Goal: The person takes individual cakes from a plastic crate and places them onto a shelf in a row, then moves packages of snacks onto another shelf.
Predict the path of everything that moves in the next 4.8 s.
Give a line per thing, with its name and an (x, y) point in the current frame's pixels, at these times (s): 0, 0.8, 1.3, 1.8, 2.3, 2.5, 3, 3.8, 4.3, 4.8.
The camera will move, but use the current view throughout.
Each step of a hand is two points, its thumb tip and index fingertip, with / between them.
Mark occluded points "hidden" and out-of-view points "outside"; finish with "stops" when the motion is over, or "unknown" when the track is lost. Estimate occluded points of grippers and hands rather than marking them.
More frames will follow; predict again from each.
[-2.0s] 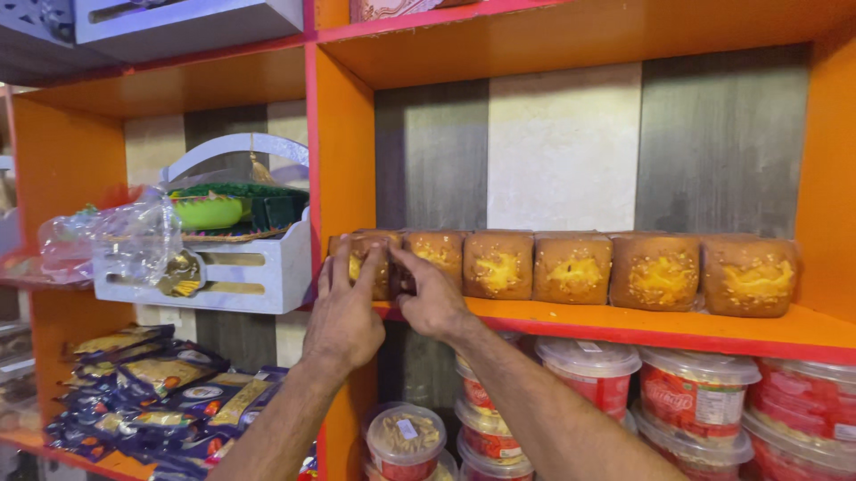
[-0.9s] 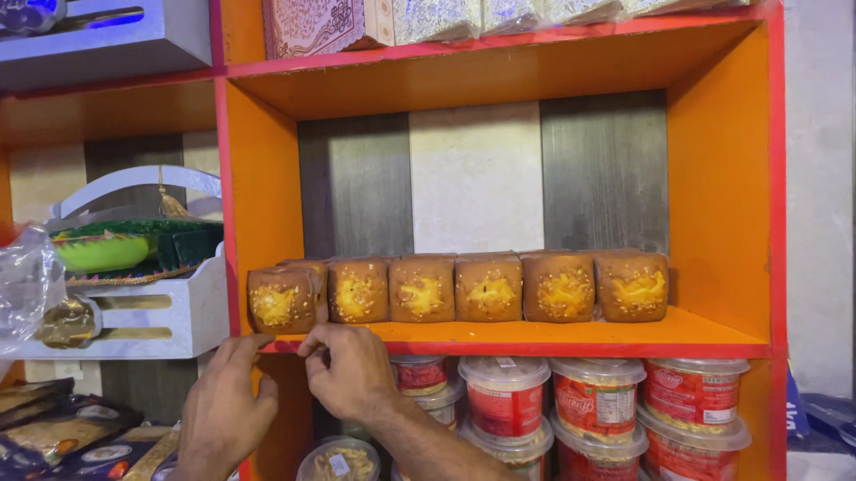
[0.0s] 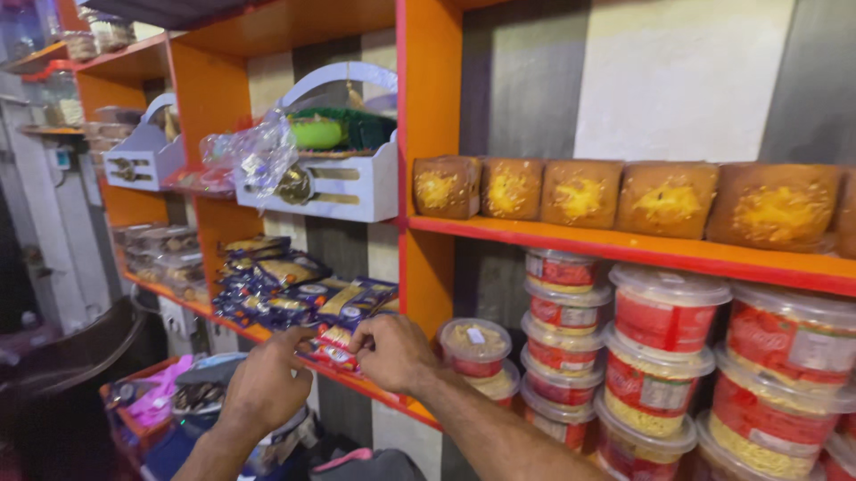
left hand: (295, 375)/(316, 334) outside outside outside outside outside outside outside outside outside
right hand: (366, 350)/(349, 351) outside outside outside outside outside outside outside outside outside

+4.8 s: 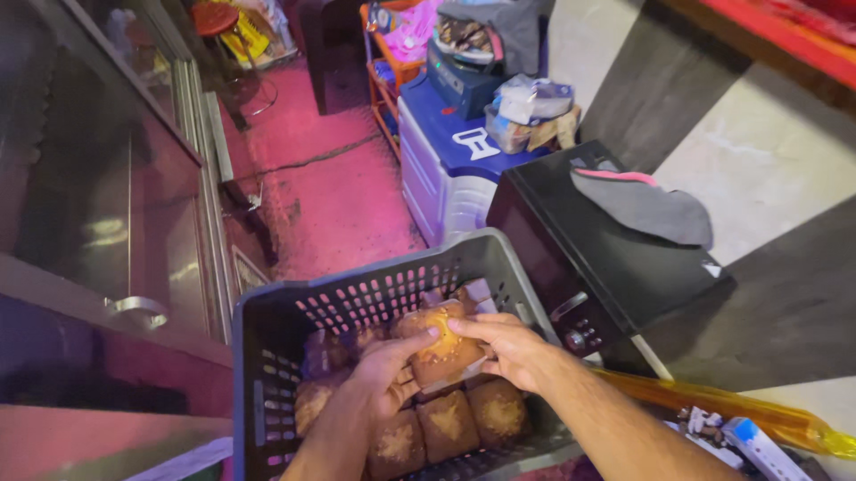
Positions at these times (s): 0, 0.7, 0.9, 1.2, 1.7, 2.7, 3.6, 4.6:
square golden nut-topped cake: (439, 342) (502, 273) (541, 233) (665, 143) outside hidden hidden hidden
left hand: (439, 332)/(435, 333) (507, 270)/(485, 259) (559, 236)/(539, 223) (731, 144)/(643, 120) unknown
right hand: (448, 325)/(451, 329) (524, 263)/(515, 258) (575, 228)/(560, 227) (721, 120)/(728, 117) unknown

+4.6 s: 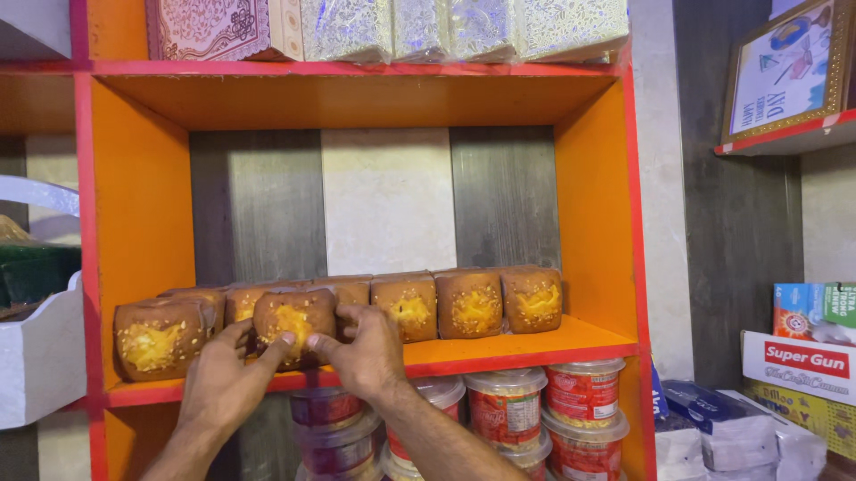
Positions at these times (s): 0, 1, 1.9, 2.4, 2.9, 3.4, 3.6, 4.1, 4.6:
square golden nut-topped cake: (294, 326) (250, 329) (262, 333) (264, 334) (268, 332) (254, 336) (246, 339) (217, 341) (182, 353)
left hand: (291, 335)/(255, 327) (242, 342)/(210, 340) (246, 362)/(251, 306) (264, 361)/(223, 313) (268, 361)/(230, 317) (244, 384)/(211, 333) (228, 396)/(197, 345) (155, 435)/(116, 379) outside
right hand: (306, 338)/(332, 308) (275, 343)/(296, 312) (275, 341)/(295, 323) (269, 346)/(300, 305) (270, 340)/(298, 304) (267, 337)/(293, 309) (259, 334)/(279, 309) (175, 368)/(197, 332) outside

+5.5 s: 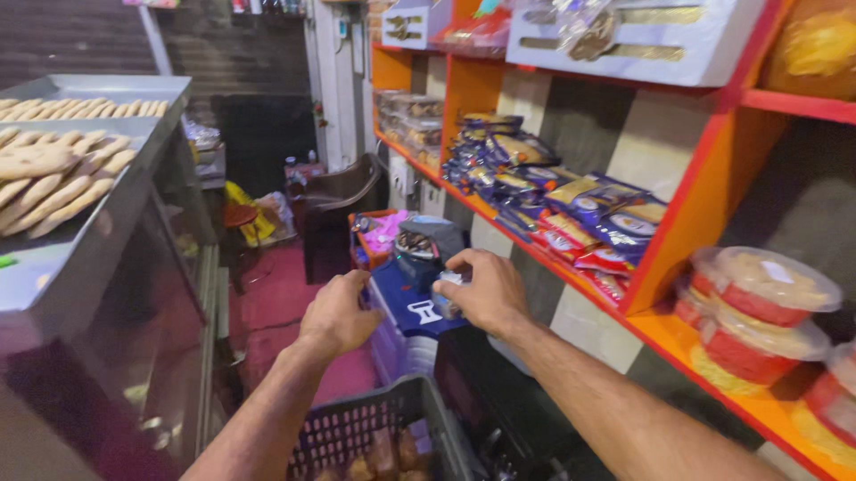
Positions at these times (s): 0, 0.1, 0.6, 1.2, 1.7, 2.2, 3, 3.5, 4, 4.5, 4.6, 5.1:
square golden nut-topped cake: (381, 453) (381, 453) (381, 453) (381, 453) (381, 453) (373, 460) (372, 445) (357, 448) (341, 449) (348, 428) (353, 423) (366, 369)
left hand: (382, 316)/(372, 279) (362, 333)/(351, 298) (335, 415)/(328, 394) outside/(343, 472) (352, 470)/(353, 472) (364, 449)/(359, 461) (356, 442)/(355, 463) (347, 439)/(333, 457) (332, 454)/(340, 450) (327, 424)/(340, 426) (331, 420)/(344, 417) (344, 364)/(357, 366)
right hand: (439, 288)/(449, 269) (420, 305)/(430, 287) (378, 394)/(389, 379) (376, 449)/(386, 440) (366, 461)/(381, 446) outside/(379, 466) (358, 457)/(373, 459) (355, 436)/(372, 445) (356, 442)/(354, 449) (375, 395)/(373, 408) (375, 389)/(375, 400) (380, 365)/(383, 363)

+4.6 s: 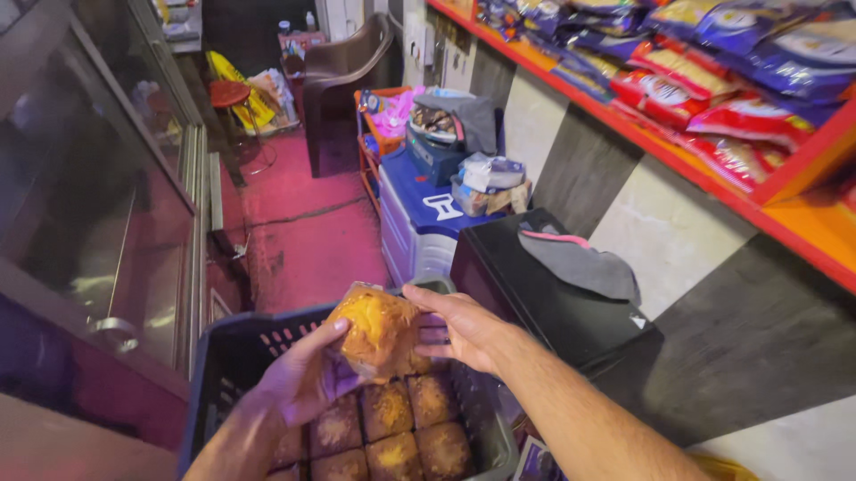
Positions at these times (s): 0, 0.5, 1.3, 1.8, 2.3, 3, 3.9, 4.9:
square golden nut-topped cake: (376, 330) (392, 263) (508, 144) outside outside hidden hidden hidden
left hand: (346, 326)/(364, 322) (361, 257)/(378, 259) (465, 141)/(473, 135) outside unknown
right hand: (405, 291)/(404, 304) (415, 259)/(417, 257) (559, 149)/(555, 123) outside unknown

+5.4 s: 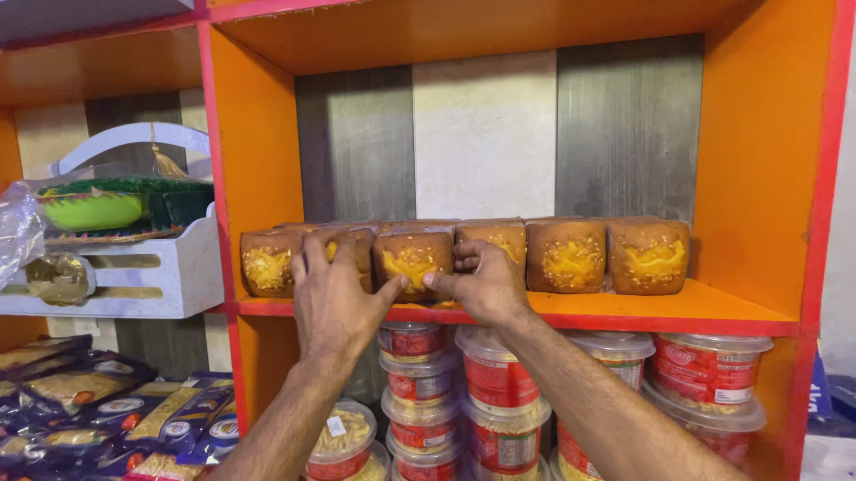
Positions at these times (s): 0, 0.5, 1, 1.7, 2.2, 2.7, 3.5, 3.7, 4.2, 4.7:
left hand: (402, 284)/(362, 240) (404, 287)/(358, 248) (412, 287)/(386, 247) (421, 301)/(413, 236) (419, 318)/(415, 243) (367, 333)/(364, 276) outside outside outside outside
right hand: (423, 283)/(446, 256) (432, 282)/(457, 256) (440, 274)/(463, 257) (448, 273)/(476, 227) (443, 304)/(436, 237) (410, 311)/(405, 259) outside/(155, 451) outside outside outside

